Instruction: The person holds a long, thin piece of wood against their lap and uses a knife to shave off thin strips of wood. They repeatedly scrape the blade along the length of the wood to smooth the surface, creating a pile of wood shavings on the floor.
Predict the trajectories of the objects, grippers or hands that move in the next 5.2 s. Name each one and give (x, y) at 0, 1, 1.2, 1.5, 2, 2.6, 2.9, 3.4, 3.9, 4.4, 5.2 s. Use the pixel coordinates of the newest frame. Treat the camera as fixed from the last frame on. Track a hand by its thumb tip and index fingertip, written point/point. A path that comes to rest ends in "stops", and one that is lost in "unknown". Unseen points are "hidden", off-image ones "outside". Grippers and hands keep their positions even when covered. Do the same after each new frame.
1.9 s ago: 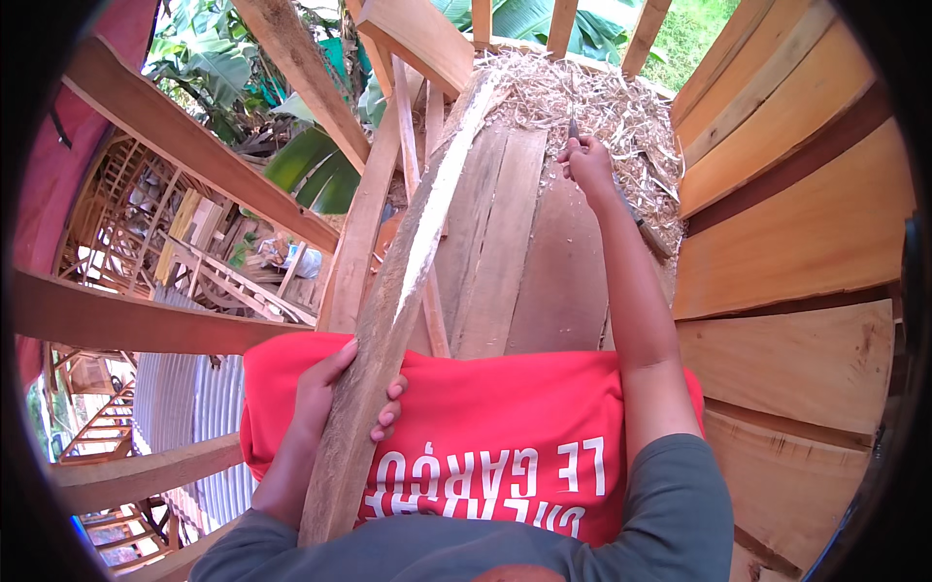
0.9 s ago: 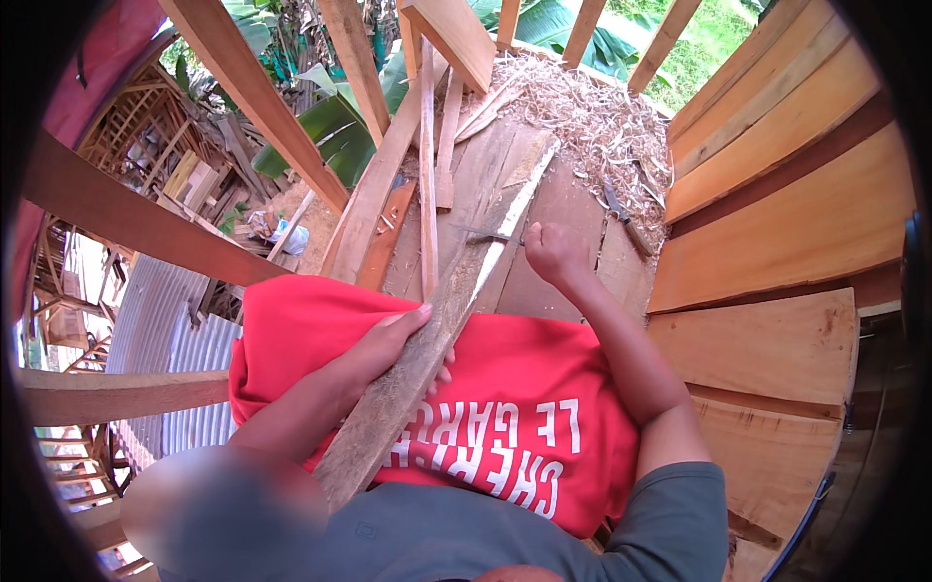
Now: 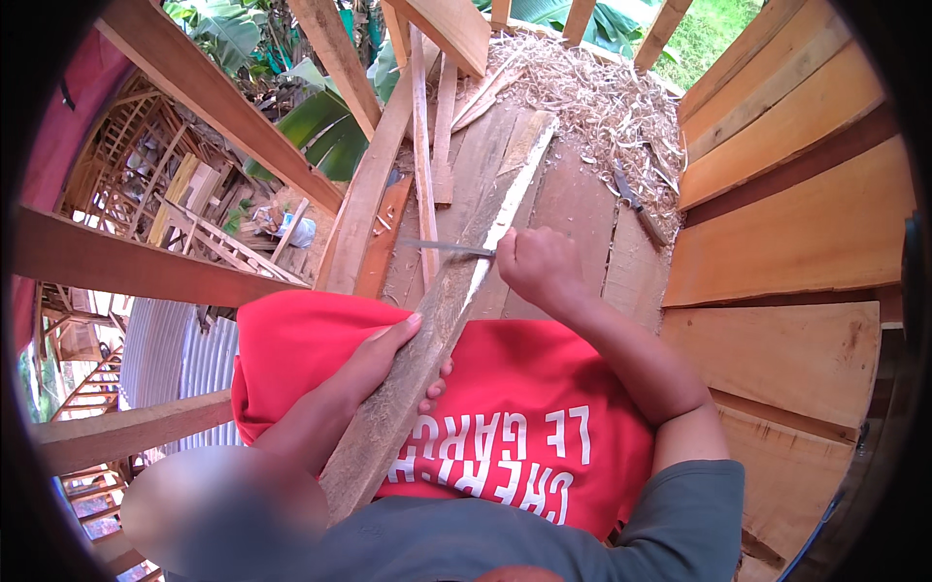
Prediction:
thin-bladed carving knife: (473, 252) (478, 240) (482, 220) (489, 231) (492, 225) (508, 198) (489, 222) (488, 229) (510, 204) (526, 196) (504, 198)
right hand: (528, 210)/(536, 233) (518, 214)/(530, 237) (528, 206)/(536, 229) (531, 204)/(539, 227) (527, 208)/(536, 233) (543, 192)/(548, 215) (520, 209)/(530, 230) (520, 210)/(535, 233) (535, 195)/(538, 216) (553, 187)/(554, 212) (536, 184)/(542, 207)

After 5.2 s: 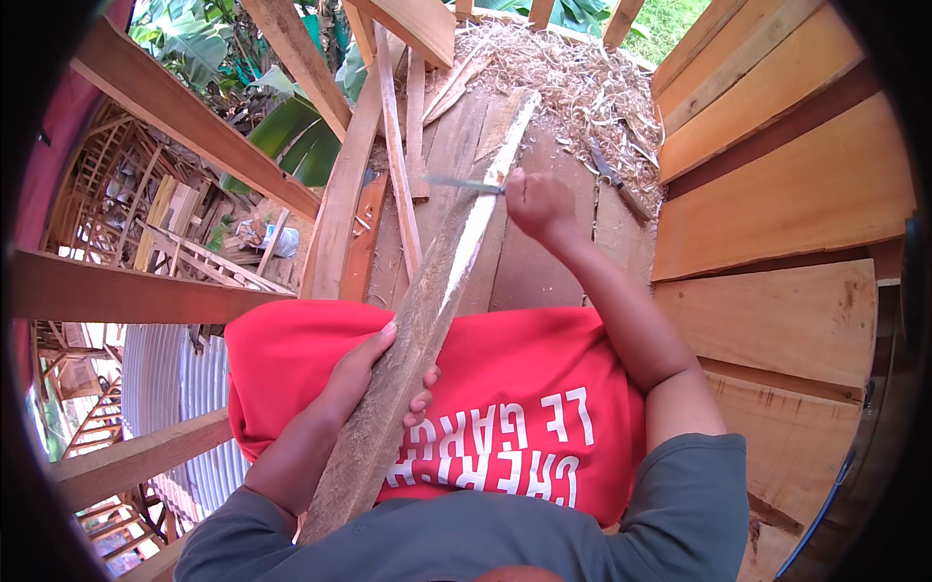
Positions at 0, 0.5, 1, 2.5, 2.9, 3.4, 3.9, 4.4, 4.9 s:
long wooden plank with shaved edge: (428, 306) (449, 312) (442, 306) (461, 323) (457, 322) (444, 320) (434, 314) (449, 320) (445, 320)
thin-bladed carving knife: (486, 188) (527, 166) (521, 157) (563, 151) (571, 145) (548, 142) (536, 129) (547, 141) (535, 141)
left hand: (396, 322)/(438, 341) (404, 335)/(448, 351) (405, 323)/(450, 343) (400, 340)/(447, 355) (403, 341)/(451, 357) (399, 344)/(447, 361) (391, 333)/(442, 346) (405, 346)/(453, 362) (403, 343)/(450, 360)
right hand: (518, 171)/(526, 194) (545, 160)/(548, 188) (547, 157)/(551, 182) (571, 146)/(565, 173) (589, 142)/(582, 166) (567, 163)/(567, 185) (556, 149)/(564, 151) (557, 160)/(562, 168) (549, 159)/(554, 158)

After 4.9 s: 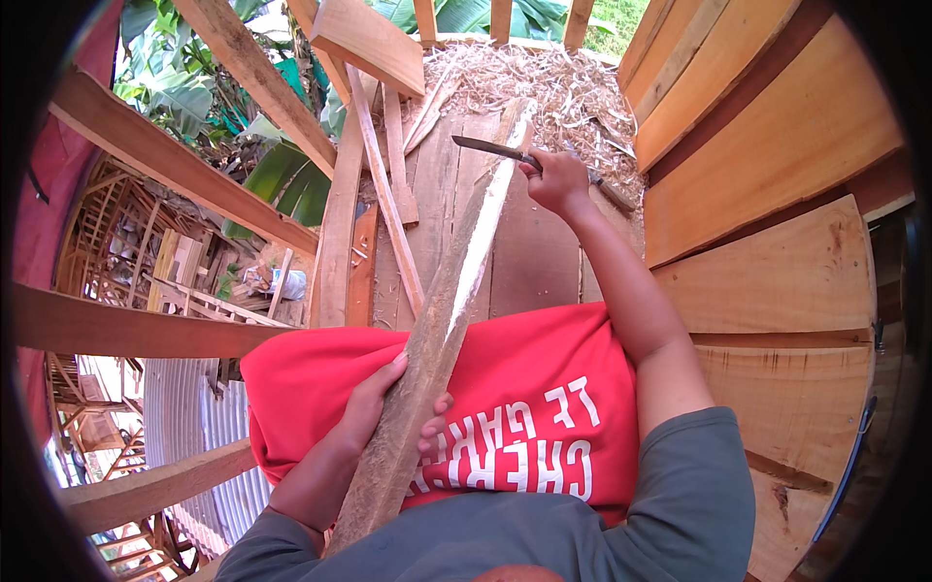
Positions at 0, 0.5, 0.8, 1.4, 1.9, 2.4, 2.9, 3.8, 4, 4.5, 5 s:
long wooden plank with shaved edge: (438, 329) (439, 329) (435, 327) (421, 322) (440, 328) (440, 330) (442, 330) (445, 330) (447, 330) (435, 328) (434, 321)
thin-bladed carving knife: (508, 153) (514, 152) (515, 136) (567, 130) (532, 118) (525, 134) (530, 123) (534, 123) (531, 127) (620, 99) (604, 173)
left hand: (401, 354)/(448, 366) (402, 355)/(451, 368) (396, 355)/(446, 365) (381, 350)/(433, 355) (400, 356)/(449, 366) (400, 357)/(448, 368) (404, 360)/(452, 372) (404, 360)/(452, 373) (407, 361)/(452, 372) (396, 354)/(441, 364) (397, 349)/(440, 359)
right hand: (523, 168)/(529, 166) (530, 162)/(538, 166) (530, 150)/(540, 152) (565, 125)/(550, 132) (523, 141)/(548, 151) (535, 131)/(545, 169) (531, 134)/(550, 172) (533, 133)/(550, 169) (532, 135)/(550, 169) (620, 97)/(615, 131) (571, 133)/(611, 136)

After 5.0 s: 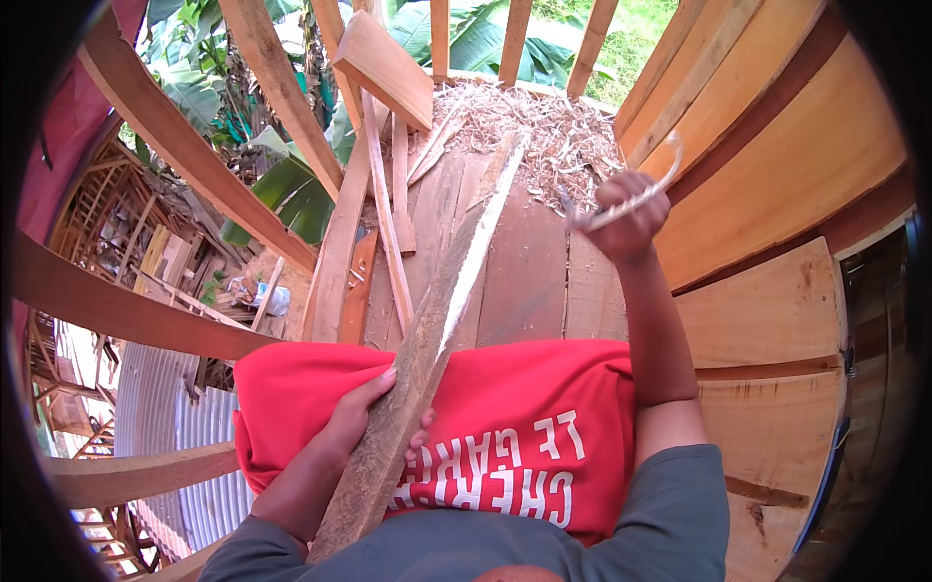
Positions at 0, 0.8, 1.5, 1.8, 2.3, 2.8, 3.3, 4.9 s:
long wooden plank with shaved edge: (427, 346) (393, 334) stops
thin-bladed carving knife: (594, 218) (495, 279) (569, 192) (550, 284) (584, 219) (568, 214) (536, 234) (537, 216)
left hand: (390, 369)/(429, 383) (360, 354)/(403, 368) stops
right hand: (568, 180)/(604, 185) (519, 278)/(512, 270) (570, 224)/(570, 211) (572, 264)/(561, 253) (597, 231)/(592, 217) (576, 229)/(568, 218) (541, 241)/(532, 234) (555, 219)/(563, 224)

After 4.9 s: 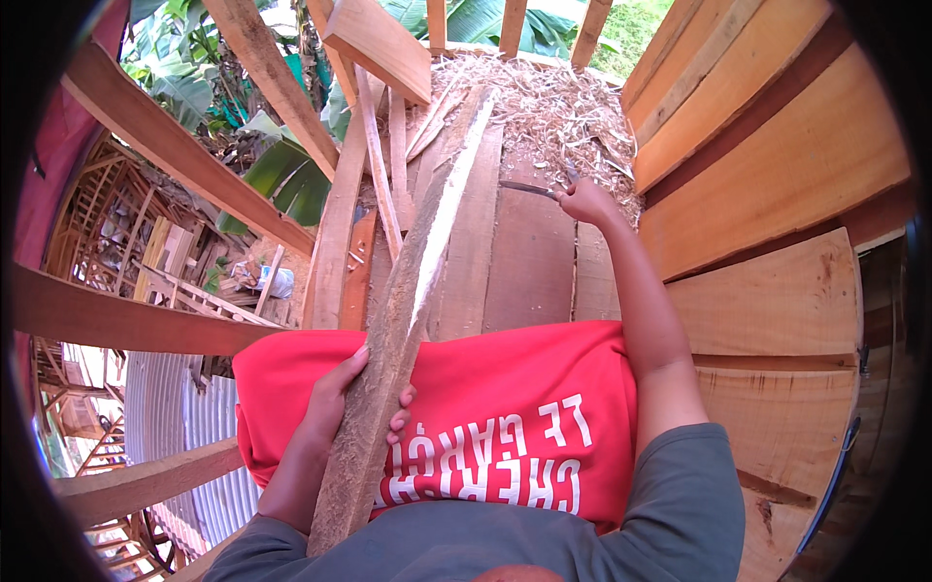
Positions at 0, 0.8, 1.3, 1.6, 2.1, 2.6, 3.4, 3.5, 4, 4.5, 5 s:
long wooden plank with shaved edge: (398, 320) (397, 320) (397, 319) (397, 319) (397, 319) (404, 321) (421, 324) stops
thin-bladed carving knife: (542, 191) (564, 169) (569, 176) (536, 213) (597, 178) (556, 161) (454, 257) (444, 270) (429, 287) (426, 282) (438, 267)
right hand: (561, 194)/(568, 199) (562, 190)/(570, 188) (560, 187)/(567, 179) (562, 209)/(563, 199) (606, 195)/(612, 186) (566, 188)/(571, 188) (480, 246)/(500, 271) (479, 242)/(496, 268) (473, 245)/(492, 270) (474, 240)/(490, 265) (486, 220)/(499, 244)

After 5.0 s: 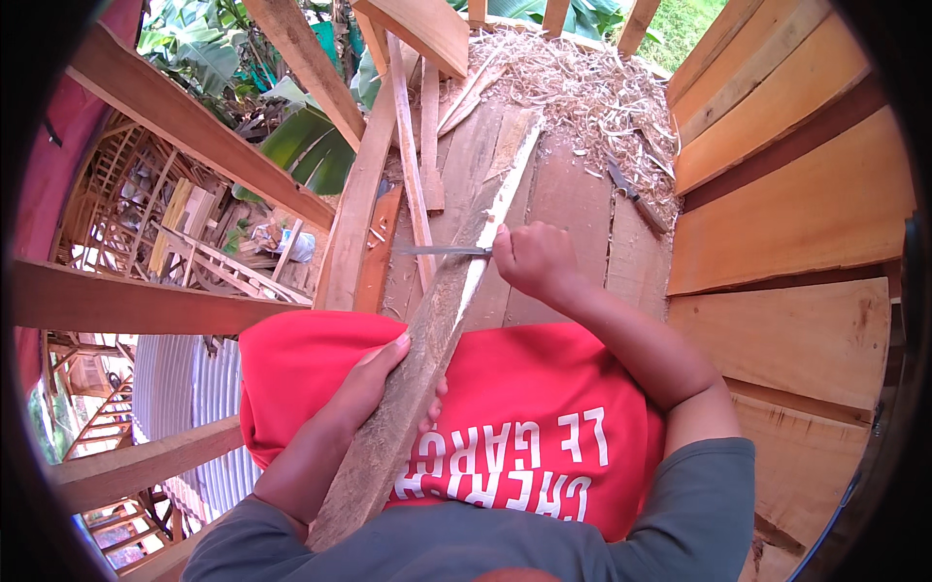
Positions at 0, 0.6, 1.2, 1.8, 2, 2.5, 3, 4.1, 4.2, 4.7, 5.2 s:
long wooden plank with shaved edge: (440, 316) (442, 311) (438, 317) (449, 322) (453, 326) (455, 330) (458, 335) (451, 329) stops
thin-bladed carving knife: (466, 252) (501, 201) (486, 220) (517, 177) (525, 178) (533, 175) (541, 188) (532, 170) stops
left hand: (406, 336)/(440, 355) (405, 337)/(440, 356) (402, 342)/(440, 361) (411, 342)/(446, 361) (411, 346)/(447, 362) (416, 352)/(454, 371) (420, 357)/(454, 370) (412, 350)/(451, 363) (414, 348)/(449, 360) (410, 349)/(448, 365) (408, 352)/(447, 368)
right hand: (520, 206)/(532, 232) (527, 192)/(537, 217) (524, 196)/(537, 220) (548, 175)/(553, 202) (555, 173)/(559, 199) (572, 164)/(577, 181) (556, 188)/(560, 218) (545, 188)/(566, 211) (543, 188)/(559, 208) (538, 198)/(551, 215) (539, 188)/(552, 197)

